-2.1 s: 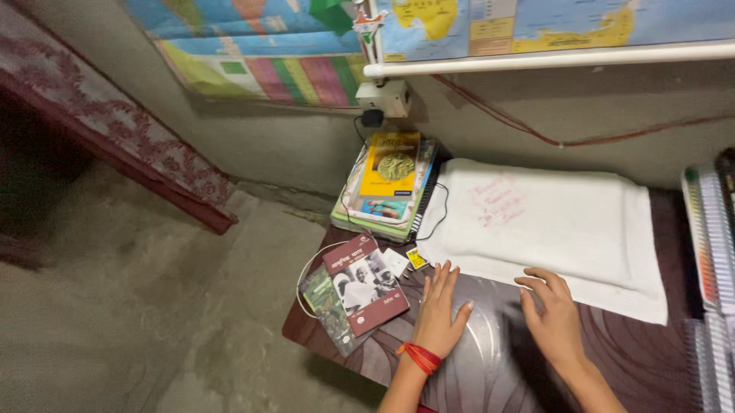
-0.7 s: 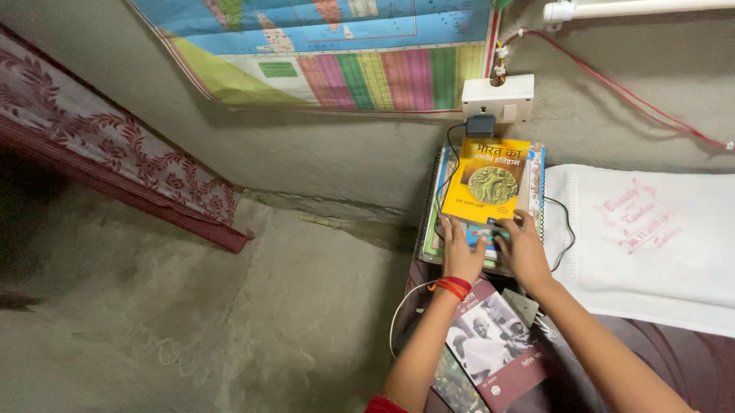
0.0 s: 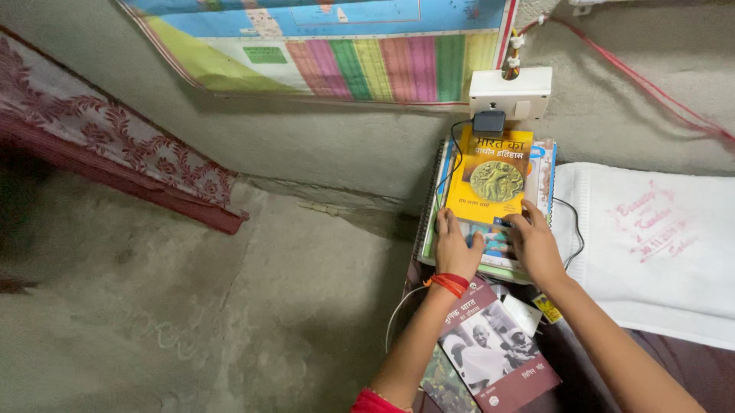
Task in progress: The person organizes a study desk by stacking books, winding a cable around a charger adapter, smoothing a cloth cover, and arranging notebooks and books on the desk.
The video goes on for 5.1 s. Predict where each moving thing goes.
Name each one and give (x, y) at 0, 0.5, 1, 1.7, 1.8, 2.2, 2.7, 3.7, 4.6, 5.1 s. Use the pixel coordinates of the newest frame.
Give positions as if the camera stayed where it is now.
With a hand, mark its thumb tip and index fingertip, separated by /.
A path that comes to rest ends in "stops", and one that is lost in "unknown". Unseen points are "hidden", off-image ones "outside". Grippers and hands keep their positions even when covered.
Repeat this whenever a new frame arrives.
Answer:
maroon book with black-and-white photo: (494, 348) (494, 348) (479, 330) (542, 381) (558, 391) (606, 380) (609, 389) (610, 375) stops
dark green illustrated book: (446, 384) (446, 384) (446, 384) (446, 384) (446, 384) (446, 384) (446, 384) (449, 360) (450, 354) (468, 359)
left hand: (478, 233)/(449, 208) (474, 321)/(472, 300) (483, 374)/(455, 347) (549, 411)/(517, 382) outside/(521, 387) outside/(572, 384) outside/(570, 394) (462, 395)/(428, 382) (443, 370)/(426, 361) (457, 388)/(443, 372)
right hand: (514, 233)/(507, 218) (538, 328)/(540, 303) (521, 343)/(523, 325) (593, 403)/(583, 381) outside/(599, 393) outside/(661, 396) outside/(687, 411) (504, 375)/(496, 350) (500, 364)/(490, 342) (506, 352)/(502, 328)

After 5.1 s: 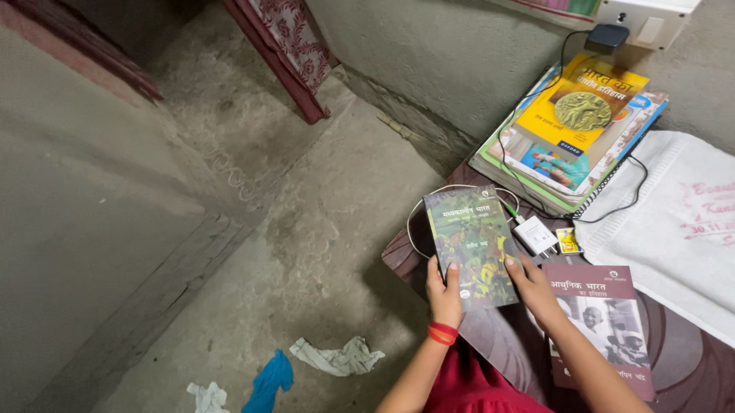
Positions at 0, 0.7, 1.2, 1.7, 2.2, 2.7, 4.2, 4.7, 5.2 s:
dark green illustrated book: (473, 247) (529, 246) (569, 191) (580, 146) (582, 124) (582, 121) stops
left hand: (454, 264)/(447, 252) (497, 254)/(495, 238) (522, 219)/(518, 196) (531, 175)/(526, 146) (534, 143)/(533, 115) (529, 144)/(527, 123) (528, 147)/(528, 122) (535, 177)/(527, 148) (545, 251)/(547, 222)
right hand: (509, 261)/(514, 250) (564, 266)/(563, 255) (600, 209)/(601, 205) (603, 164)/(608, 160) (604, 152)/(626, 137) (571, 167)/(609, 132) (572, 166)/(609, 132) (594, 191)/(608, 166) (595, 260)/(602, 241)

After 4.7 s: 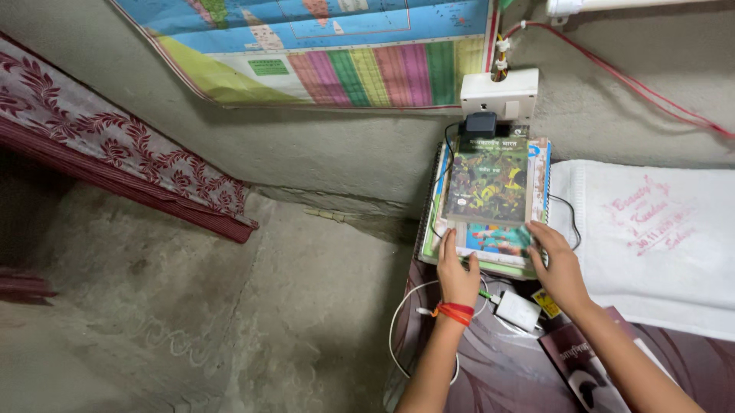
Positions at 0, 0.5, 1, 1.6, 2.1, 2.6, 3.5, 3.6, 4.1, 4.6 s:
maroon book with black-and-white photo: (597, 367) (597, 367) (597, 367) (581, 371) (579, 364) (593, 365) (550, 322) (542, 311) (509, 243) (497, 206)
left hand: (472, 254)/(453, 230) (516, 333)/(505, 302) (561, 400)/(542, 367) outside/(555, 380) (580, 391)/(564, 369) (606, 395)/(579, 371) (527, 332)/(518, 310) (516, 321)/(508, 297) (485, 255)/(458, 227) (476, 211)/(453, 181)
right hand: (529, 250)/(529, 223) (562, 318)/(560, 297) (626, 380)/(627, 356) outside/(654, 383) (656, 412)/(654, 379) (655, 395)/(654, 369) (592, 335)/(584, 327) (582, 321)/(577, 310) (548, 247)/(551, 236) (528, 206)/(531, 195)

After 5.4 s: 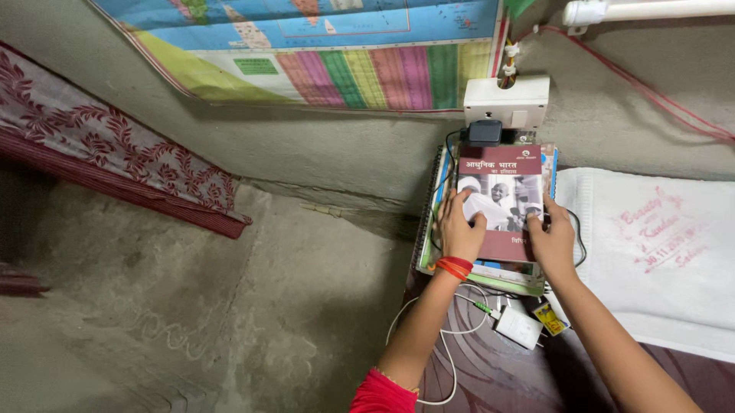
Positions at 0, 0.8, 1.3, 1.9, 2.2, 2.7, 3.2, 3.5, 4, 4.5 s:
maroon book with black-and-white photo: (501, 202) (493, 194) stops
left hand: (480, 214)/(468, 189) (475, 243)/(445, 211) (477, 236)/(447, 205) (464, 235)/(449, 202) (466, 239)/(451, 206) (464, 240)/(450, 208) (465, 257)/(441, 222) (449, 313)/(445, 293) (469, 346)/(470, 330) (503, 304)/(506, 304)
right hand: (533, 217)/(545, 195) (504, 253)/(535, 213) (507, 244)/(534, 207) (505, 245)/(535, 207) (504, 245)/(537, 209) (503, 247)/(535, 212) (513, 261)/(545, 225) (522, 325)/(534, 297) (507, 337)/(508, 315) (538, 340)/(538, 320)

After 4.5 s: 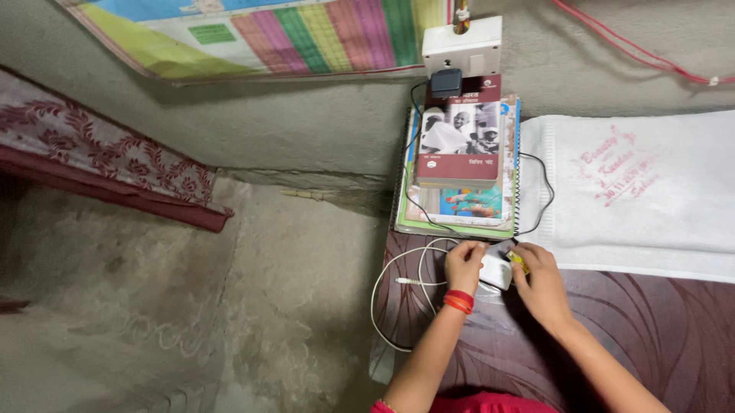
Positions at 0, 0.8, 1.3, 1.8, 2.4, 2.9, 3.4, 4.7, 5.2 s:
black adapter cable: (500, 240) (506, 240) (524, 236) (507, 227) (483, 223) (470, 218) (453, 221) (466, 163) (461, 142)
left hand: (481, 246)/(485, 247) (480, 242)/(480, 248) (468, 249)/(447, 228) (488, 245)/(493, 235) (484, 247)/(482, 245) (430, 232)/(426, 230) (424, 225)/(429, 217) (445, 175)/(445, 172) (453, 165)/(445, 163)
right hand: (513, 266)/(512, 249) (527, 223)/(525, 211) (563, 247)/(557, 229) (556, 227)/(548, 212) (492, 242)/(487, 233) (487, 251)/(482, 248) (483, 246)/(477, 242) (502, 146)/(488, 138) (492, 123)/(489, 113)

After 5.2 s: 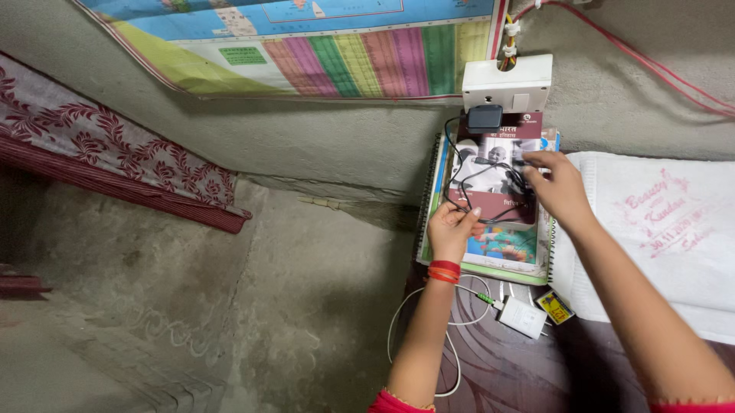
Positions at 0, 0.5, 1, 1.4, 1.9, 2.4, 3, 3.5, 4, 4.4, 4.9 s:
black adapter cable: (488, 189) (487, 180) (485, 166) (484, 159) (483, 152) (481, 149) (483, 149) (482, 145) (482, 144) (478, 146) (487, 147)
left hand: (477, 211)/(468, 207) (477, 207)/(472, 207) (460, 190)/(456, 187) (485, 196)/(483, 179) (480, 177)/(475, 160) (457, 182)/(453, 164) (445, 166)/(442, 158) (459, 163)/(459, 158) (488, 167)/(481, 156) (492, 165)/(482, 157) (499, 182)/(490, 170)
right hand: (524, 174)/(521, 161) (488, 228)/(493, 213) (519, 184)/(519, 170) (514, 190)/(517, 170) (513, 187)/(505, 168) (508, 178)/(510, 158) (510, 178)/(512, 156) (508, 176)/(510, 154) (507, 168)/(514, 146) (510, 164)/(513, 142) (518, 195)/(524, 169)

